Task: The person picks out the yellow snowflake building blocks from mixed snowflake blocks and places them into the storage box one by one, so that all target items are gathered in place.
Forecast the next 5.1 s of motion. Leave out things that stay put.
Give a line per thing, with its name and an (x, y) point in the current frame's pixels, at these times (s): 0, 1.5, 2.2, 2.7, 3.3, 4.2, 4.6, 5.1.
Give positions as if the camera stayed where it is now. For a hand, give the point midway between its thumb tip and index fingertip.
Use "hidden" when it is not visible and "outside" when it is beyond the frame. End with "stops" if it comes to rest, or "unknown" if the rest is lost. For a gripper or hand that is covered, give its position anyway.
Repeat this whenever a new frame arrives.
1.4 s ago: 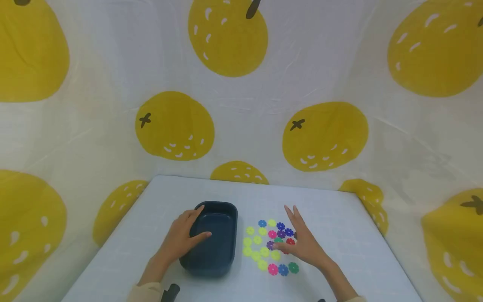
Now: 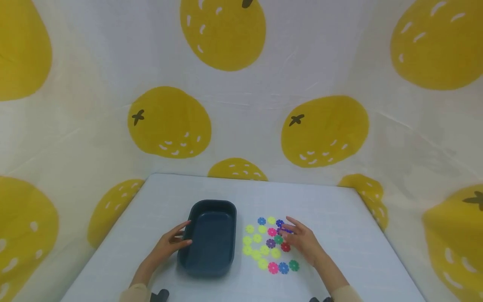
yellow snowflake block: (272, 221) (272, 221) (272, 221) (272, 222) (270, 216) (220, 208) (208, 210) (204, 218)
right hand: (284, 226) (274, 221) (273, 224) (274, 226) (271, 217) (222, 209) (209, 212) (208, 219)

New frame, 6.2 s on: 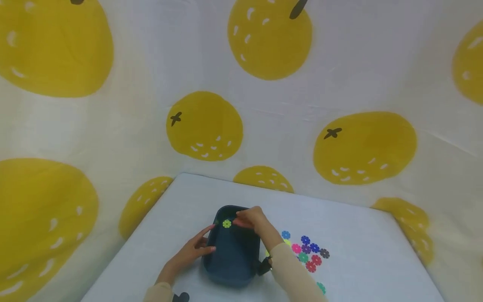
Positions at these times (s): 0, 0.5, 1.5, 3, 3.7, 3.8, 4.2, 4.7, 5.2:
yellow snowflake block: (273, 241) (273, 241) (273, 241) (274, 240) (275, 232) (274, 231) (269, 227) (251, 217) (235, 216)
right hand: (236, 216) (264, 214) (276, 237) (273, 243) (275, 234) (275, 232) (269, 227) (251, 218) (234, 218)

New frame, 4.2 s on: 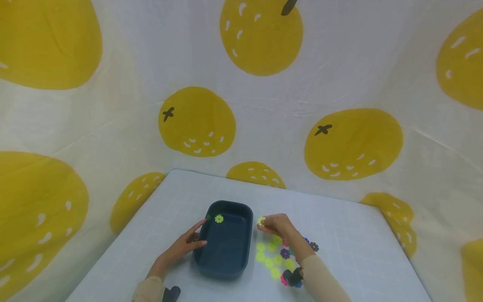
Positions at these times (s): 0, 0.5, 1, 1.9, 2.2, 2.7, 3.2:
yellow snowflake block: (261, 221) (243, 212) (227, 211) (217, 224) stops
right hand: (261, 222) (243, 214) (226, 213) (218, 225) (217, 229) (218, 228) (226, 219)

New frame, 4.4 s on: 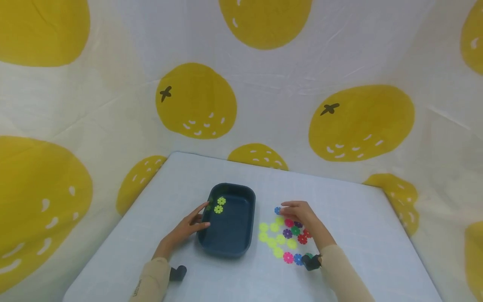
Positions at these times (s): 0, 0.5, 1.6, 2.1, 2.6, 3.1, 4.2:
yellow snowflake block: (278, 221) (278, 221) (278, 221) (283, 221) (282, 214) (269, 209) (225, 207)
right hand: (281, 209) (281, 223) (280, 224) (281, 226) (281, 217) (267, 210) (224, 208)

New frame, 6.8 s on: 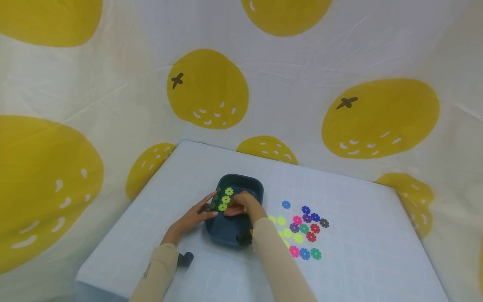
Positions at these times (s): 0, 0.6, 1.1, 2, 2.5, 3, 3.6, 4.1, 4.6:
yellow snowflake block: (271, 220) (271, 220) (271, 220) (271, 220) (271, 220) (275, 220) (276, 215) (276, 209) (266, 203)
right hand: (226, 208) (236, 189) (270, 191) (271, 220) (270, 222) (271, 223) (274, 218) (274, 209) (264, 204)

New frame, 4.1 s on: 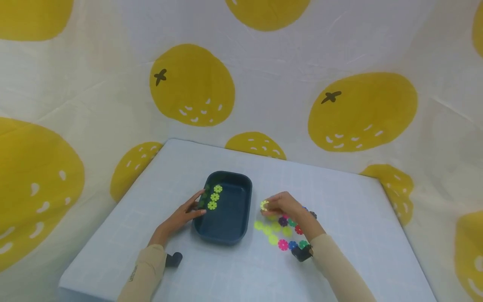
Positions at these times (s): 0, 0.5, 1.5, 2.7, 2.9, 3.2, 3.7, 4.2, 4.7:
yellow snowflake block: (264, 205) (255, 199) (225, 195) (214, 205) (212, 208) (210, 212) stops
right hand: (262, 205) (253, 200) (222, 195) (212, 206) (210, 209) (208, 214) (208, 216) (214, 213) (215, 199)

